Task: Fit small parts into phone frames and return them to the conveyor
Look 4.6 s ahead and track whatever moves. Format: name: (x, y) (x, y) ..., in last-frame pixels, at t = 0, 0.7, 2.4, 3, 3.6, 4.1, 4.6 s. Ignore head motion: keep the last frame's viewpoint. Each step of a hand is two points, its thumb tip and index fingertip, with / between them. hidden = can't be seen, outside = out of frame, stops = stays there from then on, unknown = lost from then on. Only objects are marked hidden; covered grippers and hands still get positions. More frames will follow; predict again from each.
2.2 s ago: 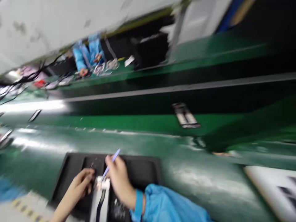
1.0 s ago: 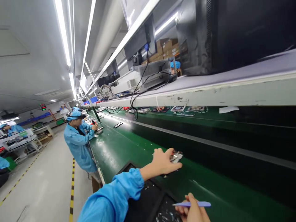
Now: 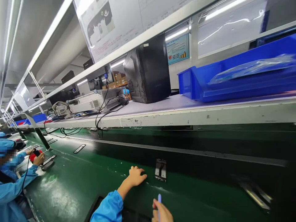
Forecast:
purple tweezers: hidden (181, 195) (205, 189) (206, 191) (196, 182) (187, 181) (189, 183)
left hand: (147, 176)/(143, 171) (122, 173)/(120, 169) (110, 164)/(112, 166) (112, 159)/(115, 161) (113, 163)/(115, 166) (114, 162)/(116, 166) (116, 164)/(119, 168)

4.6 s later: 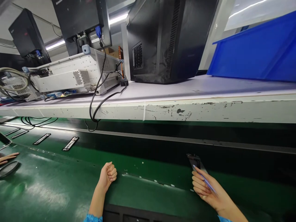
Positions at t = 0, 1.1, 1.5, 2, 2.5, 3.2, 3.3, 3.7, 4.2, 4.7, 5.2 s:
purple tweezers: (204, 179) (184, 174) (185, 173) (185, 173) (186, 172) (189, 171) (191, 171) (189, 170) (188, 171) (187, 171) (186, 171)
left hand: (113, 162)/(116, 166) (127, 172)/(124, 174) (126, 173)/(123, 174) (127, 173)/(123, 173) (126, 173)/(123, 173) (126, 173)/(123, 173) (126, 172)/(123, 172) (126, 172)/(123, 171) stops
right hand: (193, 167)/(203, 180) (175, 172)/(176, 178) (176, 170)/(178, 176) (175, 172)/(177, 175) (179, 173)/(178, 175) (182, 172)/(181, 175) (183, 171)/(182, 174) (180, 167)/(180, 175) (179, 167)/(179, 174) (179, 167)/(178, 174) (177, 168)/(177, 176)

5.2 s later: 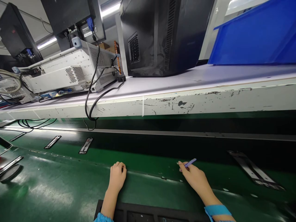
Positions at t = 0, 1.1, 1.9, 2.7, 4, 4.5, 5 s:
purple tweezers: (188, 165) (187, 165) (188, 164) (188, 164) (180, 172) (178, 175) (179, 176)
right hand: (179, 163)/(180, 170) (179, 162)/(179, 170) (178, 163)/(180, 170) (178, 162)/(180, 170) (169, 169)/(182, 178) (174, 174)/(180, 184) (175, 175)/(179, 185)

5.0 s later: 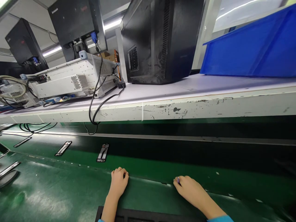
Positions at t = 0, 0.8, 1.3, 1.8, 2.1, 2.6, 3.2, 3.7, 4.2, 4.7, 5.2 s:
phone frame with flex cable: (103, 152) (103, 152) (103, 152) (103, 152) (103, 152) (103, 152) (103, 152) (103, 152) (103, 152) (103, 152) (135, 160)
purple tweezers: (179, 181) (179, 181) (180, 184) (181, 188) (182, 190) (183, 190) (183, 191) (184, 192) (182, 185) (184, 178) (185, 175)

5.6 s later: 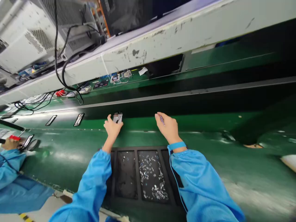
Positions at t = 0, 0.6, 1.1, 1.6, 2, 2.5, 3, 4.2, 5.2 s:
phone frame with flex cable: (117, 119) (135, 173) (142, 179) (142, 177) (140, 176) (144, 179) (145, 180) (147, 181) (153, 182)
purple tweezers: (161, 119) (174, 152) (168, 161) (166, 161) (165, 165) (165, 165) (164, 167) (140, 152) (139, 150)
left hand: (120, 122)/(113, 118) (145, 188)/(132, 169) (155, 204)/(151, 189) (165, 210)/(152, 184) (165, 209)/(152, 186) (163, 209)/(157, 189) (157, 201)/(156, 188) (159, 202)/(153, 185) (156, 202)/(156, 189)
right hand: (155, 116)/(157, 114) (162, 144)/(157, 138) (160, 161)/(156, 158) (159, 161)/(154, 159) (156, 166)/(154, 162) (156, 165)/(154, 164) (157, 167)/(154, 165) (131, 150)/(138, 158) (130, 149)/(137, 156)

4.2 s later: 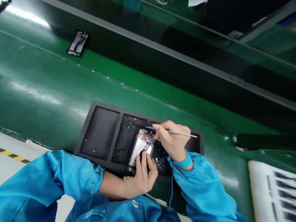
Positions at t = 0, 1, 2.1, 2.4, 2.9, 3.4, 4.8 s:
purple tweezers: (171, 132) (165, 127) (166, 126) (167, 127) (161, 124) (150, 129) (146, 129)
left hand: (153, 173)/(154, 160) (148, 170)/(153, 162) (151, 169)/(153, 160) (147, 171)/(153, 162) (150, 170)/(154, 161) (145, 174)/(153, 167) (146, 172)/(153, 169)
right hand: (154, 123)/(157, 136) (148, 121)/(152, 131) (144, 124)/(150, 130) (147, 123)/(152, 128) (145, 122)/(145, 122) (138, 128)/(139, 130) (135, 127)/(135, 127)

